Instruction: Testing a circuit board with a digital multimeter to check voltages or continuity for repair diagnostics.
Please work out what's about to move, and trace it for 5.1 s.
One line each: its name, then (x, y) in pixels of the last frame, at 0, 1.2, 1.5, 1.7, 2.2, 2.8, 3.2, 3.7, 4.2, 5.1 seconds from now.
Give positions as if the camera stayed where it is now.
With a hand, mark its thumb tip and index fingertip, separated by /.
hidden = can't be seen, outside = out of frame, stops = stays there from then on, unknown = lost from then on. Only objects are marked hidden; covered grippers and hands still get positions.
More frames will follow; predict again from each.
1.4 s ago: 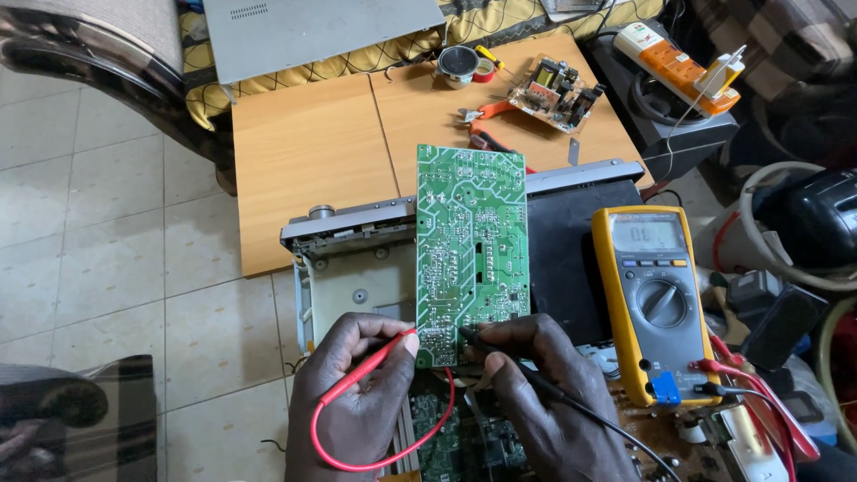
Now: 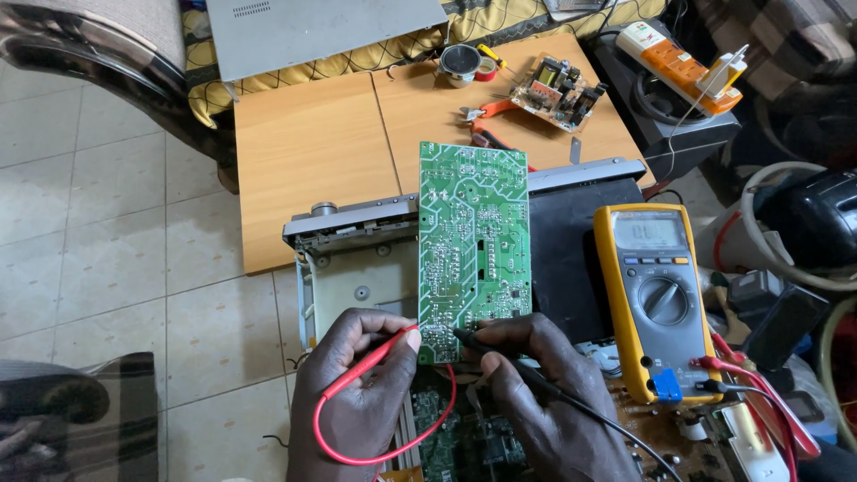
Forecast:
right hand: (489, 354)/(476, 339) (487, 356)/(475, 341) (485, 354)/(474, 339) (486, 356)/(473, 339) (486, 357)/(472, 340) (486, 358)/(473, 340) (477, 365)/(464, 342) (475, 364)/(462, 339) (475, 364)/(463, 339) (500, 346)/(485, 331)

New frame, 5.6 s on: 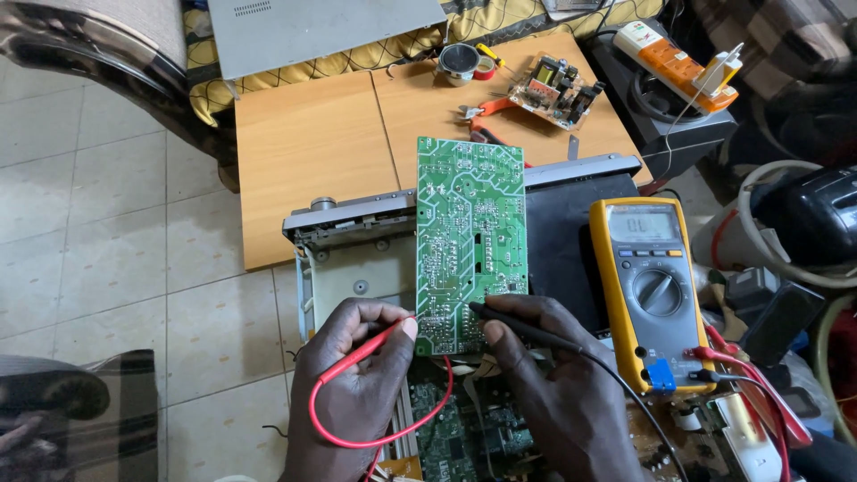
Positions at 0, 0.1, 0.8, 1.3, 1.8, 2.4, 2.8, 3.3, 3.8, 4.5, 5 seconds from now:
red multimeter probe: (364, 351) (363, 351) (363, 351) (362, 351) (363, 353) (363, 353) (364, 352) (364, 352) (364, 353) (367, 355) (380, 358)
black multimeter probe: (522, 327) (520, 330) (520, 334) (515, 348) (517, 351) (514, 354) (515, 355) (513, 354) stops
left hand: (408, 326)/(409, 327) (408, 326)/(409, 326) (409, 330)/(409, 328) (409, 334)/(410, 335) (408, 337)/(410, 340) (408, 338)/(409, 340) (408, 337)/(409, 339) (407, 338)/(408, 338) (408, 339)/(409, 338) (414, 339)/(413, 339) (428, 348)/(428, 342)
right hand: (490, 328)/(488, 307) (489, 328)/(486, 309) (496, 335)/(486, 328) (497, 354)/(478, 339) (496, 358)/(481, 343) (494, 361)/(477, 348) (495, 362)/(477, 349) (495, 360)/(478, 347) (493, 357)/(477, 344) (492, 356)/(482, 339) (491, 356)/(479, 336)

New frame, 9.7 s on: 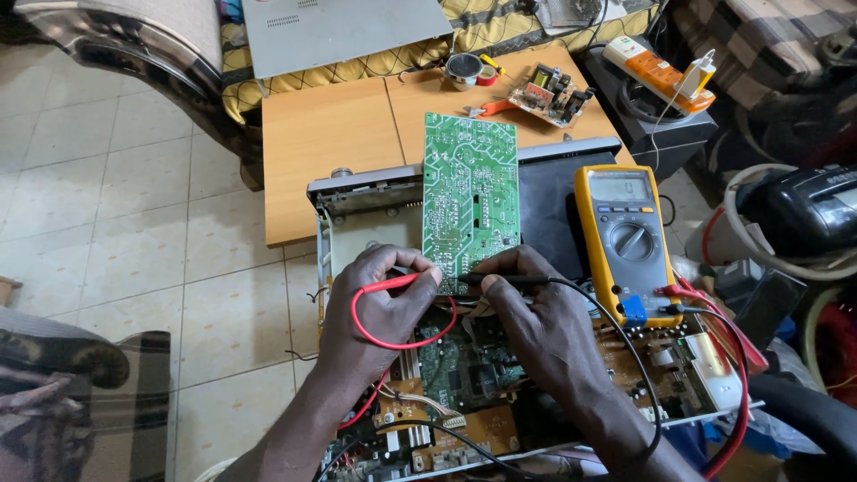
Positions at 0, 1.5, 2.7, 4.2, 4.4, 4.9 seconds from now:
left hand: (435, 275)/(431, 278) (422, 263)/(421, 269) stops

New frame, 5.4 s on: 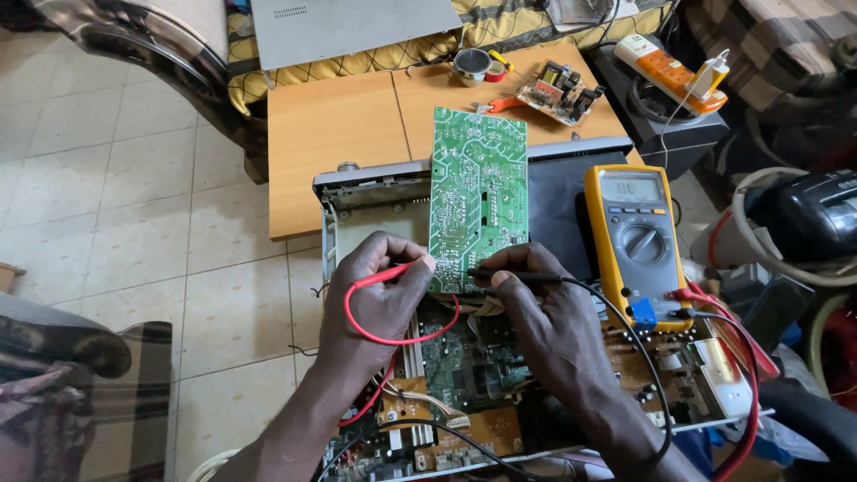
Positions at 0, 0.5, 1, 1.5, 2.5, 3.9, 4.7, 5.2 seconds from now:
black multimeter probe: (516, 274) (515, 274) (517, 268) (513, 254) (514, 262) stops
right hand: (498, 277)/(483, 273) (500, 275)/(482, 273) (501, 266)/(484, 256) (490, 249)/(480, 251) (478, 264)/(477, 260) (473, 265)/(467, 262) stops

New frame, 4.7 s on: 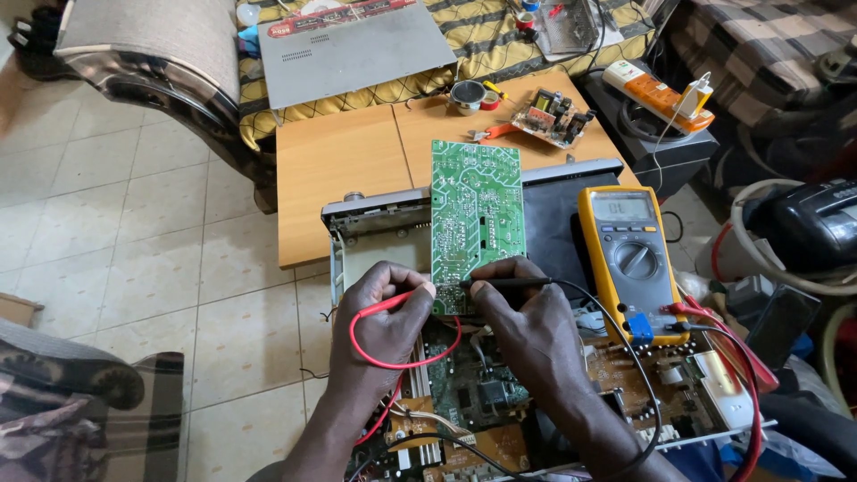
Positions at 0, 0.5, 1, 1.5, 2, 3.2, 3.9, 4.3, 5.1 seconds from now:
red multimeter probe: (388, 303) (389, 303) (389, 303) (389, 303) (389, 304) (390, 306) (415, 315) stops
left hand: (429, 288)/(427, 294) (429, 288)/(427, 294) (429, 289)/(427, 294) (428, 290)/(427, 295) (428, 290)/(426, 293) (429, 294)/(430, 291) (445, 310)/(439, 297) stops

